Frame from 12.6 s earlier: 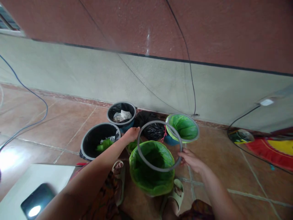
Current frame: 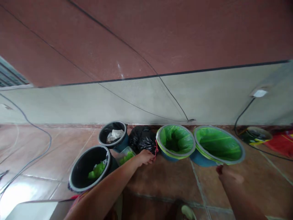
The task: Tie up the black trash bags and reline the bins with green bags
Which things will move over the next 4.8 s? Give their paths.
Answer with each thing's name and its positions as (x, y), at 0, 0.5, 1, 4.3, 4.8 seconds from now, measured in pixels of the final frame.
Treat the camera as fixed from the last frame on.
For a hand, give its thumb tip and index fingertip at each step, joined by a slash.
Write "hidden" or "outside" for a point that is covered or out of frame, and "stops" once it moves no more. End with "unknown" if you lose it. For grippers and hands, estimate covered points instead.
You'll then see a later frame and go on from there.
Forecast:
large blue bin with black liner: (92, 170) (88, 174) (91, 174) (133, 194) (140, 191)
gray bin rim ring: (90, 168) (87, 171) (90, 171) (133, 191) (139, 189)
black trash bag with red drawstring: (90, 169) (88, 172) (91, 172) (133, 191) (139, 189)
left hand: (154, 157)/(153, 158) (81, 167)/(80, 169) (76, 179)/(78, 176) (112, 190)/(114, 188) (120, 187)/(121, 182)

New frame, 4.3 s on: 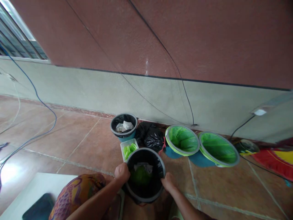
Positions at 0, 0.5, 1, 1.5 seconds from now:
large blue bin with black liner: (145, 177) (151, 176) stops
gray bin rim ring: (145, 175) (151, 174) (150, 172) (204, 155)
black trash bag with red drawstring: (145, 175) (151, 174) (150, 172) (152, 174)
left hand: (126, 172)/(127, 171) (133, 171)/(133, 167) (132, 165)/(131, 160) (147, 163)/(145, 157)
right hand: (164, 179)/(163, 179) (171, 180)/(169, 181) (169, 177)/(169, 173) (202, 164)/(206, 169)

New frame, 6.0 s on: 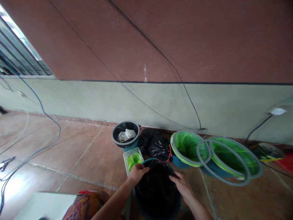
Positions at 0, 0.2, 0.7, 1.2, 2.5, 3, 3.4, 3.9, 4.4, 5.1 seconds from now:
black trash bag with red drawstring: (157, 185) (158, 186) (159, 184) (160, 183) (157, 187) (159, 184) (158, 187) (157, 192) (158, 189) (158, 188)
left hand: (145, 171)/(145, 171) (138, 169)/(143, 167) (141, 164)/(141, 158) (157, 193)/(156, 173) (162, 207)/(159, 203) (153, 185)/(152, 189) (157, 181)/(159, 182) (160, 173)/(163, 162) (164, 176)/(167, 185) (149, 169)/(155, 166)
right hand: (170, 176)/(170, 174) (178, 173)/(177, 172) (180, 172)/(179, 165) (165, 180)/(162, 181) (166, 174)/(163, 164) (170, 175)/(167, 176) (168, 168)/(165, 163) (158, 175)/(160, 184) (172, 163)/(167, 161) (188, 186)/(184, 182)

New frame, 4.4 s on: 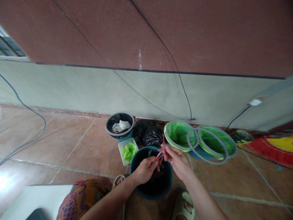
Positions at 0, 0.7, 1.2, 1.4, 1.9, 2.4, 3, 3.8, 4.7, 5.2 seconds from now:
left hand: (158, 161)/(161, 168) (144, 156)/(149, 153) (142, 153)/(145, 158) (147, 153)/(149, 159) (153, 156)/(155, 161) (159, 165)/(157, 174) (153, 166)/(157, 167) (155, 163)/(159, 163) (148, 160)/(149, 165) (155, 170)/(155, 171)
right hand: (166, 148)/(161, 147) (179, 168)/(175, 165) (163, 155)/(166, 164) (161, 159)/(162, 170) (152, 169)/(155, 180) (155, 155)/(155, 158) (160, 160)/(157, 164) unknown

